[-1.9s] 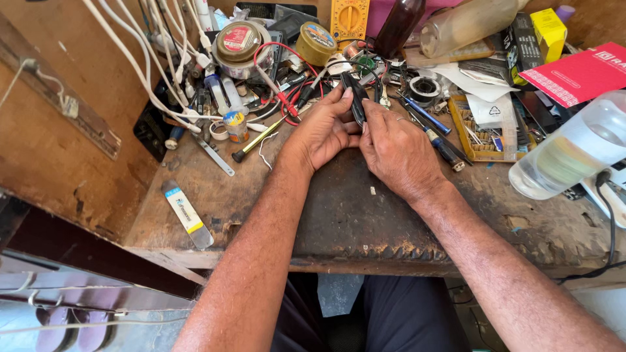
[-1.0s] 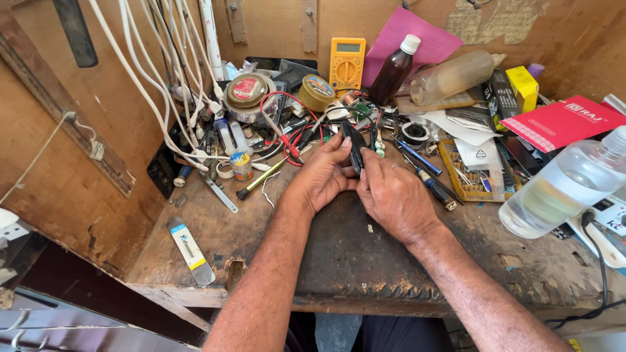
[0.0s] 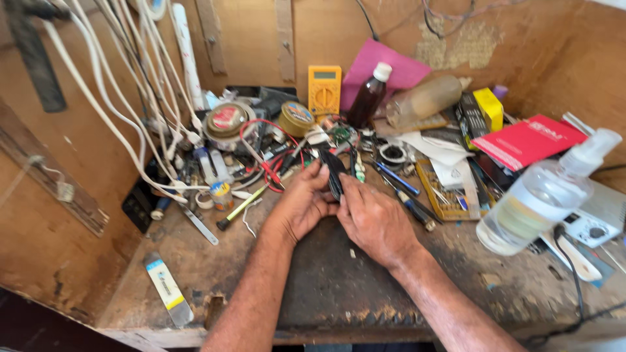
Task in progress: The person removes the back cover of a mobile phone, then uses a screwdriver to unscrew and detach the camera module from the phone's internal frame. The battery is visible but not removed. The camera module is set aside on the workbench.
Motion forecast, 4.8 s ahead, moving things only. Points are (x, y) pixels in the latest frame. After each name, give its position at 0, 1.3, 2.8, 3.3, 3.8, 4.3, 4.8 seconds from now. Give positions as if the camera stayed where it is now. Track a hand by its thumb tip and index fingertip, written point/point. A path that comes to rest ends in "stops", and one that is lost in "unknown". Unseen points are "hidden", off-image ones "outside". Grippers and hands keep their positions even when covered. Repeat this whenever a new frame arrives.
left hand: (328, 169)/(337, 161) (321, 167)/(330, 160) (318, 164)/(334, 167) (329, 172)/(327, 149) (327, 173)/(324, 153) (320, 171)/(330, 163) (331, 179)/(317, 148)
right hand: (343, 202)/(345, 177) (350, 201)/(349, 182) (356, 206)/(349, 185) (350, 205)/(352, 186) (346, 201)/(351, 184) (365, 182)/(359, 183) (364, 189)/(354, 181)

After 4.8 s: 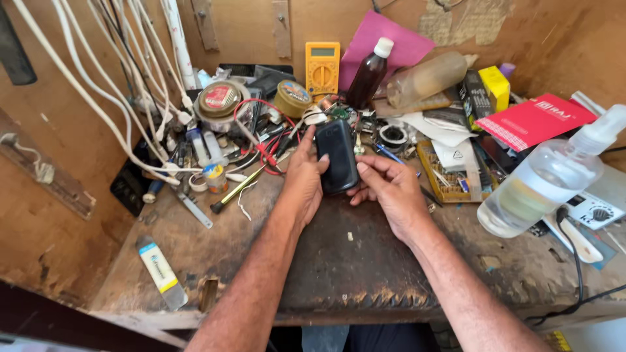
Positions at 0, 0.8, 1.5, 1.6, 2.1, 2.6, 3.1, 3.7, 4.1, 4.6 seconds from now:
black mobile phone body: (337, 156) (339, 156) (345, 161) (343, 160) (369, 150) (360, 155) (344, 150) (336, 162) (336, 163) (313, 148)
black phone back cover: (335, 156) (330, 146) (335, 147) (334, 146) (305, 148) (293, 150) (256, 149) stops
Samsung phone battery: hidden hidden hidden hidden (365, 151) (359, 157) (344, 153) (333, 164) (331, 165) (371, 139)
left hand: (329, 158)/(315, 126) (334, 150)/(324, 125) (360, 154)/(328, 124) (360, 157)/(324, 128) (299, 142)/(321, 145) (286, 146)/(272, 127) (319, 129)/(354, 133) (314, 140)/(347, 142) (314, 140)/(337, 140) (286, 129)/(323, 131)
right hand: (363, 167)/(352, 160) (357, 171)/(347, 165) (359, 159)/(351, 164) (356, 164)/(349, 166) (380, 156)/(373, 157) (372, 159)/(365, 160) (355, 157)/(351, 144) (356, 159)/(356, 154) (347, 143)/(347, 146) (395, 132)/(398, 129)

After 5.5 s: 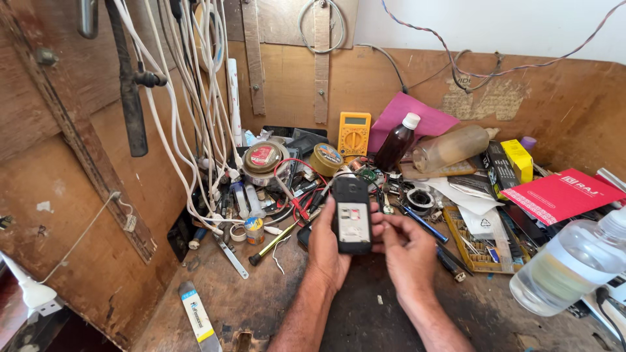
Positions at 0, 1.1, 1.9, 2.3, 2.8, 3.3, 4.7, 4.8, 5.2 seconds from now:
black mobile phone body: (352, 215) (367, 227) (367, 229) (375, 233) (369, 235) (375, 240) (354, 232) (354, 232) (360, 234)
blue precision screwdriver: (424, 225) (424, 225) (424, 225) (424, 225) (424, 225) (425, 218) (438, 212) (436, 208) (406, 212)
black tweezers: (447, 253) (447, 253) (447, 253) (447, 253) (447, 253) (447, 253) (447, 253) (447, 253) (388, 210)
left hand: (327, 198)/(365, 200) (344, 206)/(372, 205) (367, 213)/(372, 202) (379, 222)/(379, 200) (369, 225)/(359, 195) (378, 234)/(372, 202) (354, 221)/(351, 200) (353, 224)/(350, 200) (358, 227)/(340, 197)
right hand: (385, 223)/(379, 218) (395, 233)/(390, 230) (445, 226)/(440, 220) (456, 239)/(457, 235) (435, 237)/(437, 234) (440, 237)/(444, 239) (446, 199)/(449, 195) (442, 191)/(440, 190) (386, 227)/(415, 218)

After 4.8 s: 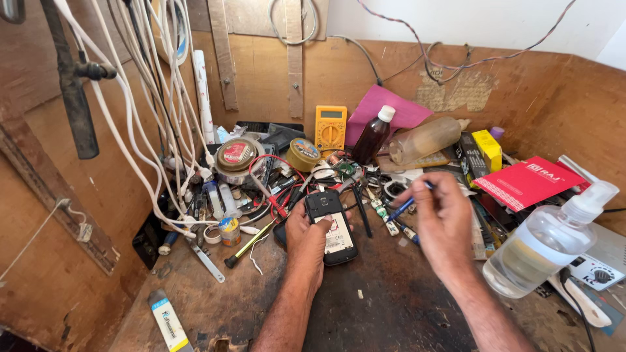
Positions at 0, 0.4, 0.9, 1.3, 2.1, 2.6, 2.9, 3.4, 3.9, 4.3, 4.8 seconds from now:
black mobile phone body: (331, 228) (336, 229) (348, 245) (351, 247) (352, 250) (350, 252) (351, 253) stops
blue precision screwdriver: (407, 204) (381, 208) (389, 188) (411, 180) (368, 183) (363, 191) stops
black tweezers: (362, 210) (363, 205) (360, 190) stops
left hand: (329, 220)/(325, 196) (334, 223)/(316, 192) (354, 220)/(355, 205) (359, 225)/(360, 207) (361, 226)/(364, 212) (359, 229)/(360, 209) (358, 231)/(359, 219) (358, 231)/(358, 224) stops
right hand: (415, 184)/(413, 182) (363, 221)/(390, 211) (378, 201)/(396, 191) (406, 177)/(403, 177) (362, 187)/(378, 155) (358, 196)/(371, 166) (360, 198)/(372, 161) (356, 200)/(371, 165) (351, 195)/(367, 158) (356, 190)/(368, 157) (366, 186)/(371, 155)

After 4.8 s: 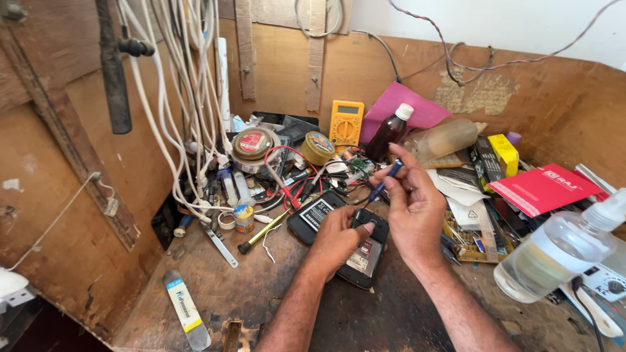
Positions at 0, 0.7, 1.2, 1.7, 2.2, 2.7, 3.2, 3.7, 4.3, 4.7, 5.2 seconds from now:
blue precision screwdriver: (385, 180) (383, 179) (386, 176) (414, 183) (399, 186) (391, 191) (393, 188) (388, 188) stops
left hand: (373, 226)/(374, 219) (372, 226)/(373, 221) (373, 227)/(370, 221) (372, 223)/(373, 214) (372, 223)/(372, 216) (372, 225)/(372, 216) (367, 223)/(365, 212) stops
right hand: (385, 179)/(393, 148) (385, 175)/(388, 144) (374, 184)/(395, 145) (409, 186)/(436, 151) (392, 190)/(412, 158) (383, 200)/(400, 161) (379, 196)/(404, 160) (378, 197)/(401, 160) (371, 195)/(396, 161) stops

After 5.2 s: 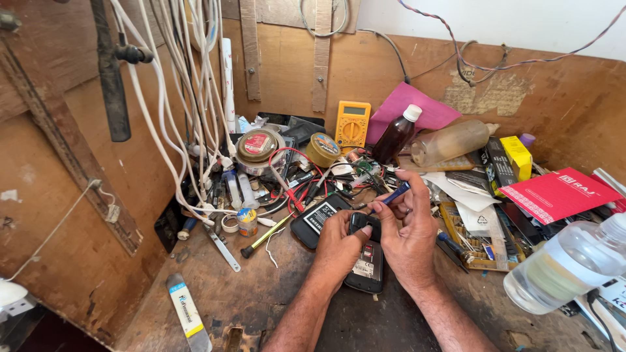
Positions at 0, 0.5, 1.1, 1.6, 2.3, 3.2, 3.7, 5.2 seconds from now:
right hand: (377, 203)/(399, 172) (381, 199)/(402, 169) (390, 197)/(405, 159) (382, 193)/(399, 162) (379, 195)/(395, 161) (371, 196)/(382, 166) (372, 198)/(384, 172) (377, 194)/(383, 161)

